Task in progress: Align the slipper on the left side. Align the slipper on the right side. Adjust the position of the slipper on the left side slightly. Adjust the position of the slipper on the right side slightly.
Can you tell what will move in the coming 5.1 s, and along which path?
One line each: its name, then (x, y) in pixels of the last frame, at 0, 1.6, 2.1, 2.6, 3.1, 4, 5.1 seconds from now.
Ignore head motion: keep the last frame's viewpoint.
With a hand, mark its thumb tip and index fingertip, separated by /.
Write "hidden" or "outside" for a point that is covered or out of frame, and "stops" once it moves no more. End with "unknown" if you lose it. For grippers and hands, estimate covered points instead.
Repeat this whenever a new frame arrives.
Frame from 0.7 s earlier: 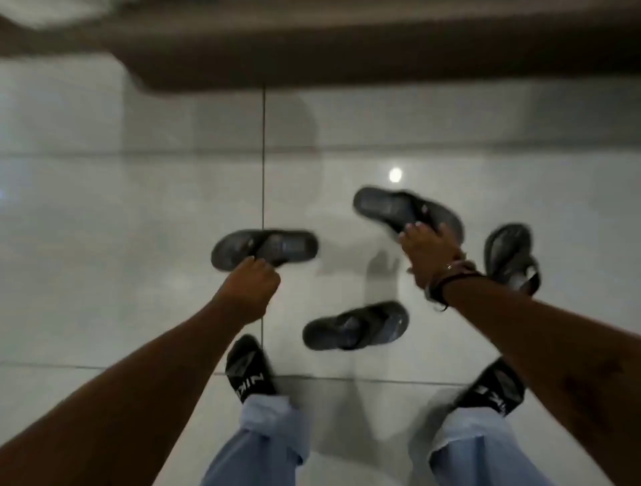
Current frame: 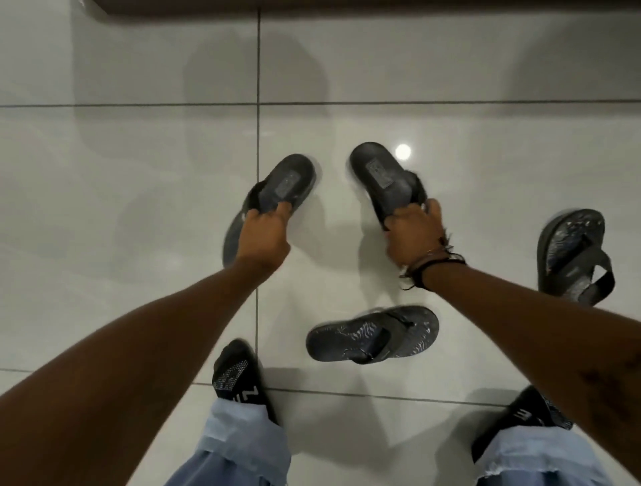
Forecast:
black flip-flop with grey label: (268, 208) (278, 212) (278, 212) (278, 212) (282, 206) (234, 172) (257, 173)
black flip-flop with grey label: (391, 195) (344, 211) stops
black patterned flip-flop: (373, 335) (392, 337) (500, 257) (494, 255) stops
black patterned flip-flop: (573, 267) (584, 280) (566, 261) (562, 245) (562, 245) (562, 245) (552, 254)
left hand: (275, 231)/(284, 208) (420, 335)/(396, 325) (528, 276)/(522, 282) (451, 205)/(430, 202) (324, 216)/(314, 221) (262, 169)/(248, 168) (405, 250)/(373, 195)
right hand: (398, 239)/(393, 235) (596, 277)/(582, 264) (574, 265)/(586, 277) (506, 252)/(524, 226) (394, 241)/(416, 186) (395, 240)/(416, 187) (522, 263)/(523, 269)

